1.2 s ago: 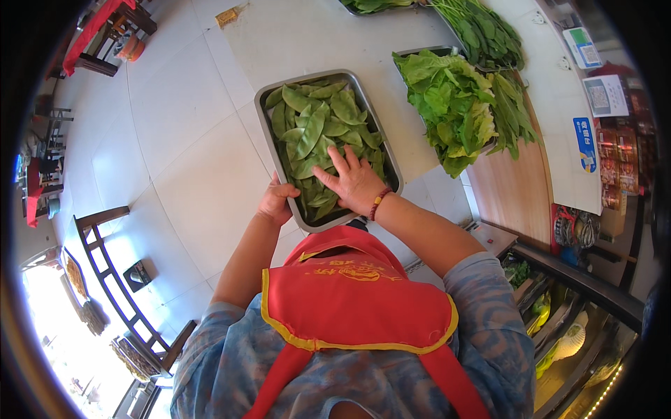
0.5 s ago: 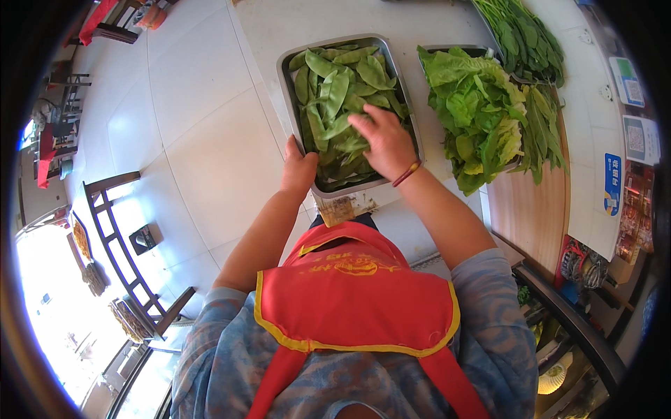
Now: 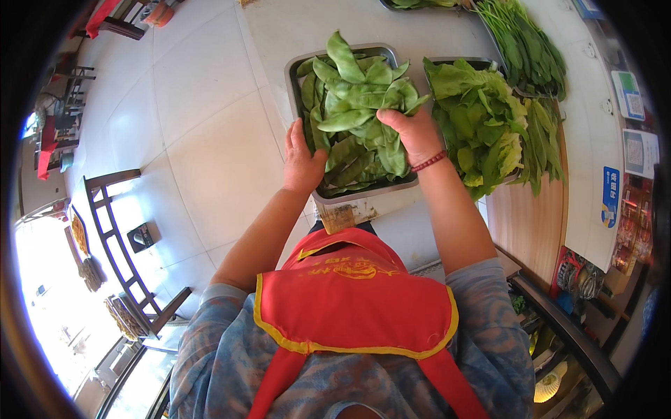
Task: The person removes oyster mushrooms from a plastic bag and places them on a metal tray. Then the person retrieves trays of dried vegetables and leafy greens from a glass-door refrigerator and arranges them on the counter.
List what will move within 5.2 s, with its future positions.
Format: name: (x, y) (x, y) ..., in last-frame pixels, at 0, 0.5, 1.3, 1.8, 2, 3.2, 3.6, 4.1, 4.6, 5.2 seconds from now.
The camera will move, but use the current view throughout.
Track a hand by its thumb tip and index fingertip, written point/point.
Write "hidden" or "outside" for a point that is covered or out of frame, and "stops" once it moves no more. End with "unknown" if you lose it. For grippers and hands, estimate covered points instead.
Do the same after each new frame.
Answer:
pile of flat green bean pods: (360, 105) (354, 117) (349, 119) (351, 121) (348, 118) (346, 114) (346, 117) (348, 122) (346, 121) (354, 112)
left hand: (320, 151)/(297, 120) (333, 149)/(315, 113) (313, 92)/(306, 66) (317, 86)/(311, 57) (340, 142)/(331, 115) (331, 157)/(310, 130) (311, 106)/(303, 96) (332, 70)/(316, 82) (353, 81)/(341, 76) (361, 123)/(382, 101)
right hand: (380, 113)/(380, 90) (391, 129)/(408, 117) (385, 75)/(380, 74) (385, 85)/(390, 90) (392, 137)/(401, 136) (385, 150)/(385, 136) (381, 90)/(384, 85) (370, 69)/(382, 67) (377, 69)/(372, 69) (411, 83)/(391, 81)

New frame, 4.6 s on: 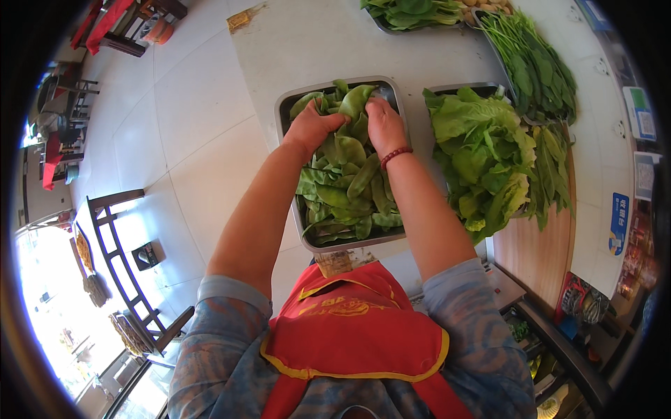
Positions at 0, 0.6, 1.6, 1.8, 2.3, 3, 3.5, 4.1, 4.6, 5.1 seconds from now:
pile of flat green bean pods: (344, 155) (349, 151) (346, 150) (347, 150) (349, 150) (371, 145) (371, 145) (370, 158) (378, 156) (385, 180)
left hand: (346, 118)/(336, 111) (353, 172)/(374, 151) (363, 212)/(346, 160) (353, 224)/(332, 174) (350, 205)/(323, 175) (243, 285)/(239, 275) (215, 284)/(216, 285) (184, 209)/(186, 215) (130, 122)/(130, 125) (150, 103)/(154, 103)
right hand: (373, 104)/(368, 102) (409, 125)/(386, 122) (387, 162)/(390, 144) (387, 155)/(394, 137) (383, 139)/(386, 128) (375, 197)/(382, 196) (349, 201)/(357, 201) (381, 118)/(388, 110) (376, 115)/(385, 121) (363, 158)/(369, 171)

